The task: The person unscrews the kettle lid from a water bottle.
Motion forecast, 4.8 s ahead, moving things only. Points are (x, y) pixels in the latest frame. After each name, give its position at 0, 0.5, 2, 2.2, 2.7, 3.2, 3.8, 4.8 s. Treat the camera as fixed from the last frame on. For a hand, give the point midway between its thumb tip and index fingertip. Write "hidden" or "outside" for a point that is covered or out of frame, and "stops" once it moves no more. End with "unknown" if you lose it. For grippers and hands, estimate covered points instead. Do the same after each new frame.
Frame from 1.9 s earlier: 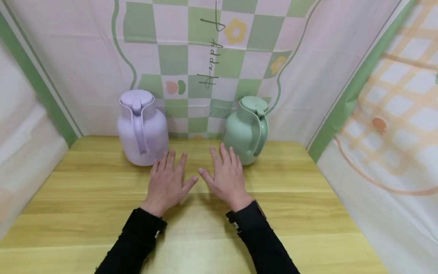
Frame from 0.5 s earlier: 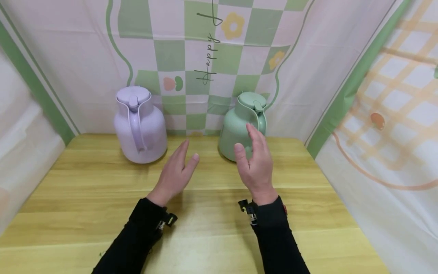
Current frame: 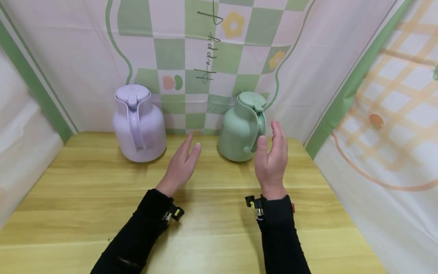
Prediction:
green thermos kettle: (242, 131) (242, 131) (242, 131) (242, 131) (244, 132) (243, 132) (241, 133) (232, 136)
green kettle lid: (252, 100) (252, 100) (252, 100) (252, 100) (252, 100) (250, 100) (248, 102) (239, 103)
left hand: (204, 137) (207, 132) (226, 120) (229, 120) (234, 120) (234, 120) (231, 121) (222, 123)
right hand: (277, 130) (285, 126) (279, 118) (272, 118) (271, 119) (268, 121) (266, 122) (261, 126)

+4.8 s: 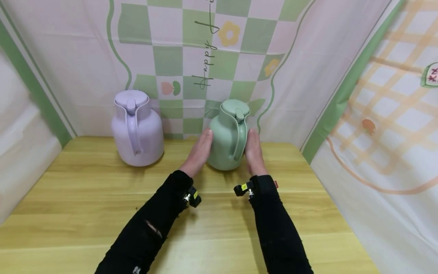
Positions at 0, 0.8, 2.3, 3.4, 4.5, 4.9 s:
green thermos kettle: (228, 139) (222, 141) (212, 147) (207, 150) (204, 153) (204, 154)
green kettle lid: (235, 108) (228, 109) (217, 114) (212, 116) (208, 119) (207, 121)
left hand: (219, 127) (211, 129) (198, 140) (193, 133) (188, 136) (187, 137)
right hand: (257, 130) (253, 130) (245, 133) (244, 137) (240, 141) (238, 143)

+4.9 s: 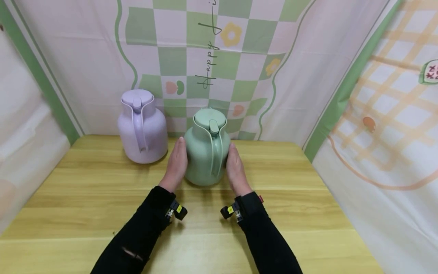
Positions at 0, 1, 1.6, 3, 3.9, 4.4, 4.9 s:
right hand: (240, 141) (239, 145) (238, 147) (243, 146) (231, 154) (218, 160) (209, 161)

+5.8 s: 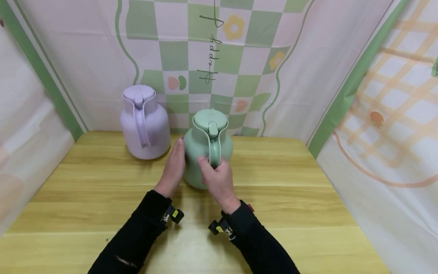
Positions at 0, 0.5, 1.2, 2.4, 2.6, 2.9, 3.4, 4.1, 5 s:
left hand: (190, 136) (190, 132) (209, 110) (231, 125) stops

